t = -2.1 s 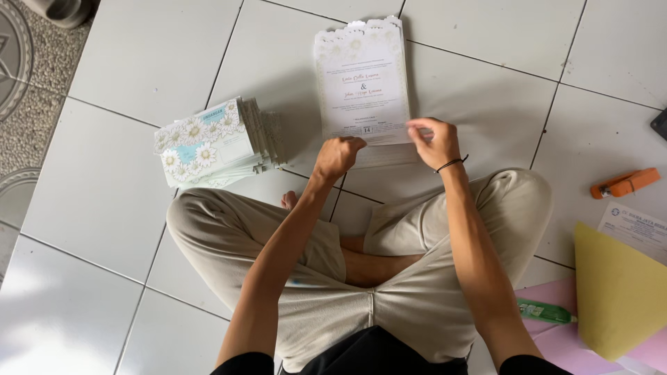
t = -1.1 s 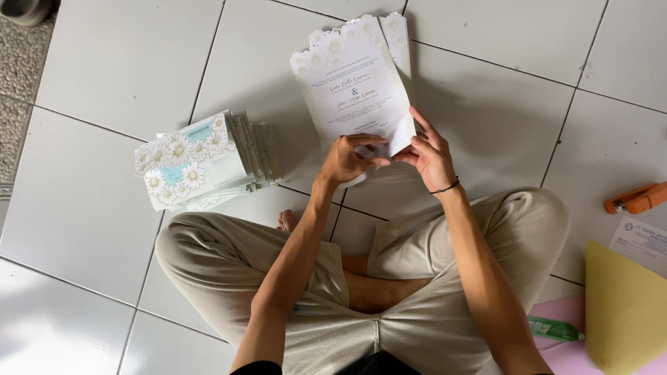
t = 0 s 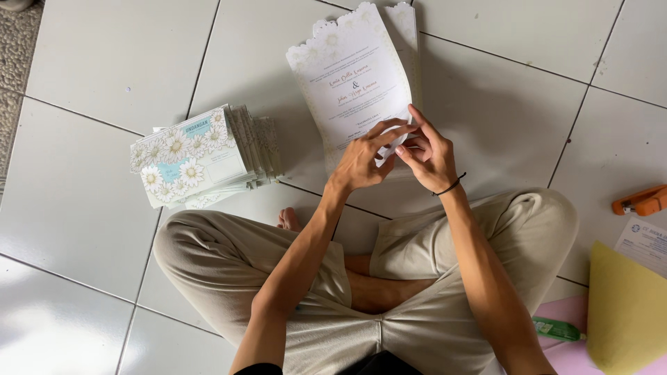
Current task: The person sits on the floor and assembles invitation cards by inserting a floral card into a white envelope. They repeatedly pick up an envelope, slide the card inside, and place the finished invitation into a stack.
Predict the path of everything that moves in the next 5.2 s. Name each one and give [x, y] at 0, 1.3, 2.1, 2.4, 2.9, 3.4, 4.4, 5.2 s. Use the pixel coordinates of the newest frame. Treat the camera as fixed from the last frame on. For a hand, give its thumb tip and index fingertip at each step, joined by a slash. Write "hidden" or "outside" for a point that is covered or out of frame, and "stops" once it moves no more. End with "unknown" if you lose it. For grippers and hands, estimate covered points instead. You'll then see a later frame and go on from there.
daisy-print invitation card: [353, 89] [375, 95] [375, 89] [376, 89] [375, 89] [372, 90] [376, 92] [371, 92]
left hand: [393, 165]/[414, 130] [331, 157]/[338, 130] [339, 121]/[328, 104] [372, 130]/[361, 102] [374, 135]/[316, 108] [371, 136]/[320, 112] [334, 137]/[322, 131] [333, 137]/[323, 130]
right hand: [402, 153]/[414, 115] [416, 141]/[418, 134] [403, 127]/[427, 104] [403, 126]/[428, 100] [385, 136]/[426, 98] [374, 142]/[425, 97] [420, 141]/[427, 98] [363, 142]/[418, 85]

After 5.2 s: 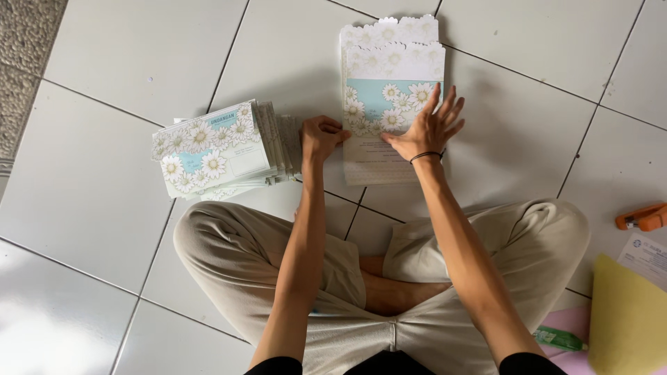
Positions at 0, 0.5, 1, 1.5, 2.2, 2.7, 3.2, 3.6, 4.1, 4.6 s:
daisy-print invitation card: [394, 95] [393, 94] [395, 93] [398, 94] [399, 104] [395, 106] [390, 108] [394, 109] stops
left hand: [354, 137]/[343, 129] [353, 130]/[341, 131] [354, 129]/[340, 127] [389, 113]/[392, 49] [384, 111]/[393, 78] [385, 138]/[409, 86] [403, 142]/[428, 91] [385, 137]/[399, 88] [377, 142]/[357, 89] [380, 138]/[356, 84]
right hand: [382, 143]/[440, 91] [354, 143]/[414, 95] [432, 147]/[457, 102] [433, 148]/[447, 102] [433, 147]/[445, 103] [429, 147]/[444, 101] [425, 141]/[434, 85] [423, 142]/[434, 91] [422, 142]/[438, 87] [422, 141]/[438, 85]

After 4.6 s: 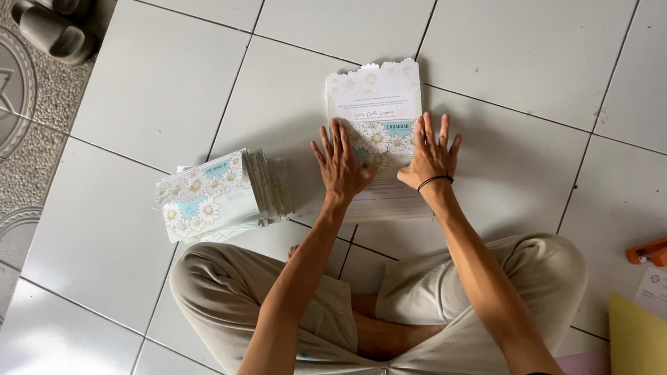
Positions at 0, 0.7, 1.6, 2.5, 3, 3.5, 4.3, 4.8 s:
daisy-print invitation card: [381, 149] [379, 149] [377, 153] [193, 197] stops
daisy-print invitation card: [375, 106] [375, 106] [375, 106] [375, 106] [375, 106] [375, 106] [375, 138] [374, 145]
left hand: [368, 177]/[341, 128] [379, 184]/[384, 153] [382, 188]/[384, 154] [378, 175]/[360, 146] [372, 172]/[353, 148] [384, 184]/[375, 155] [372, 204]/[388, 191] [343, 208]/[350, 193]
right hand: [409, 177]/[421, 124] [380, 165]/[360, 131] [398, 147]/[403, 121] [214, 172]/[195, 161] [339, 167]/[334, 147] [411, 205]/[410, 178] [410, 209]/[398, 188] [416, 200]/[410, 195]

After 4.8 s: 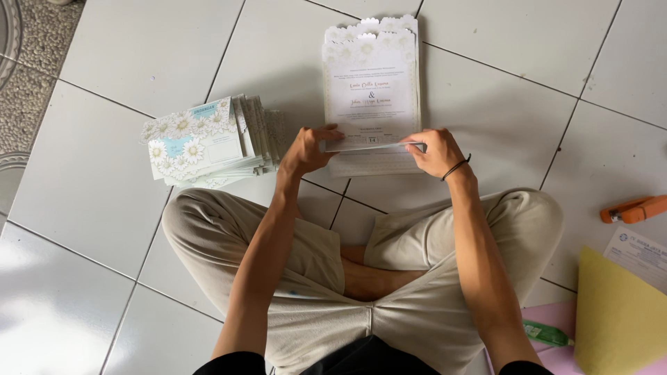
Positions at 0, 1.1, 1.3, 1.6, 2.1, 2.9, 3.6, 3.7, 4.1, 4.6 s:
daisy-print invitation card: [371, 96] [369, 82] [368, 81] [367, 81] [368, 84] [369, 87] [369, 87] [369, 87] [368, 88] [363, 87]
left hand: [338, 159]/[346, 144] [339, 112]/[332, 97] [376, 119]/[356, 93] [377, 121]/[332, 86] [376, 124]/[320, 105] [358, 126]/[324, 98] [339, 127]/[325, 98] stops
right hand: [410, 153]/[404, 149] [397, 110]/[420, 90] [396, 110]/[416, 91] [382, 126]/[413, 87] [378, 129]/[424, 94] [397, 130]/[421, 93] [414, 132]/[423, 95] [408, 131]/[423, 94] [389, 134]/[427, 81] [342, 134]/[375, 80]

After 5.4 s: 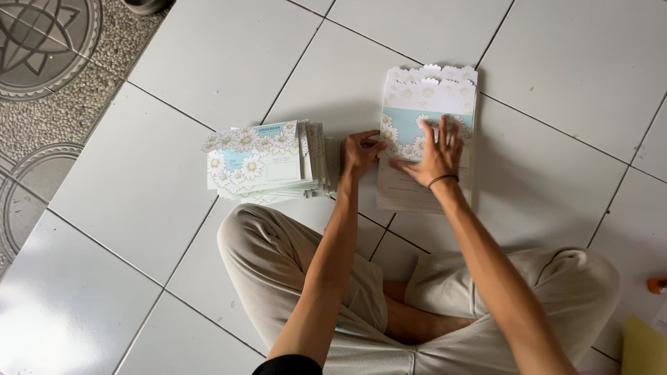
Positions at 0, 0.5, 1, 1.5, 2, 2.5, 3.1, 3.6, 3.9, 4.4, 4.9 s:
daisy-print invitation card: [427, 125] [429, 126] [428, 141] [425, 164] [427, 162] [426, 160] [428, 158] [425, 176] stops
left hand: [392, 146]/[384, 135] [390, 144]/[385, 134] [401, 182]/[386, 140] [437, 213]/[438, 175] [436, 214]/[441, 171] [427, 187]/[430, 140] [421, 186]/[432, 114] [423, 187]/[427, 149] [421, 188]/[433, 152] [424, 192]/[438, 150] [403, 192]/[392, 146]
right hand: [395, 173]/[425, 126] [423, 172]/[427, 138] [431, 172]/[426, 155] [423, 212]/[428, 190] [433, 159]/[438, 114] [441, 158]/[450, 126] [439, 157]/[451, 127] [444, 163]/[446, 163] [444, 180]/[442, 170] [440, 195]/[439, 156] [439, 199]/[457, 157]

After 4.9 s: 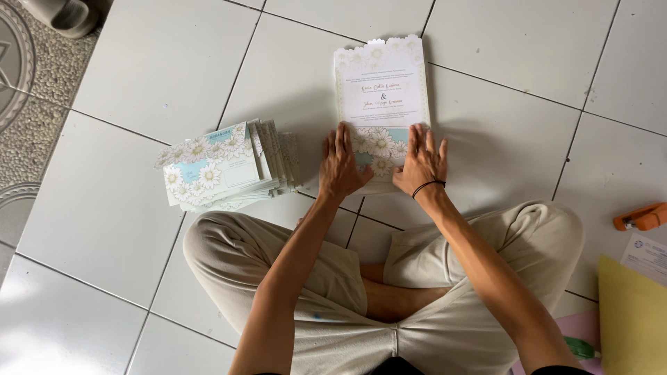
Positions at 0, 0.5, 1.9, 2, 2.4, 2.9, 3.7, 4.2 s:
daisy-print invitation card: [385, 156] [385, 155] [386, 151] [385, 153] [387, 155] [383, 157] [243, 80] [217, 163]
left hand: [368, 176]/[348, 132] [371, 173]/[365, 135] [390, 173]/[387, 153] [393, 161]/[372, 142] [381, 174]/[386, 151] [379, 178]/[385, 152] [382, 173]/[382, 147] [383, 162]/[384, 146]
right hand: [404, 178]/[414, 133] [400, 176]/[420, 132] [341, 155]/[358, 130] [335, 162]/[352, 132] [373, 156]/[385, 132] [403, 150]/[416, 123] [280, 54]/[285, 41] [227, 155]/[230, 127]

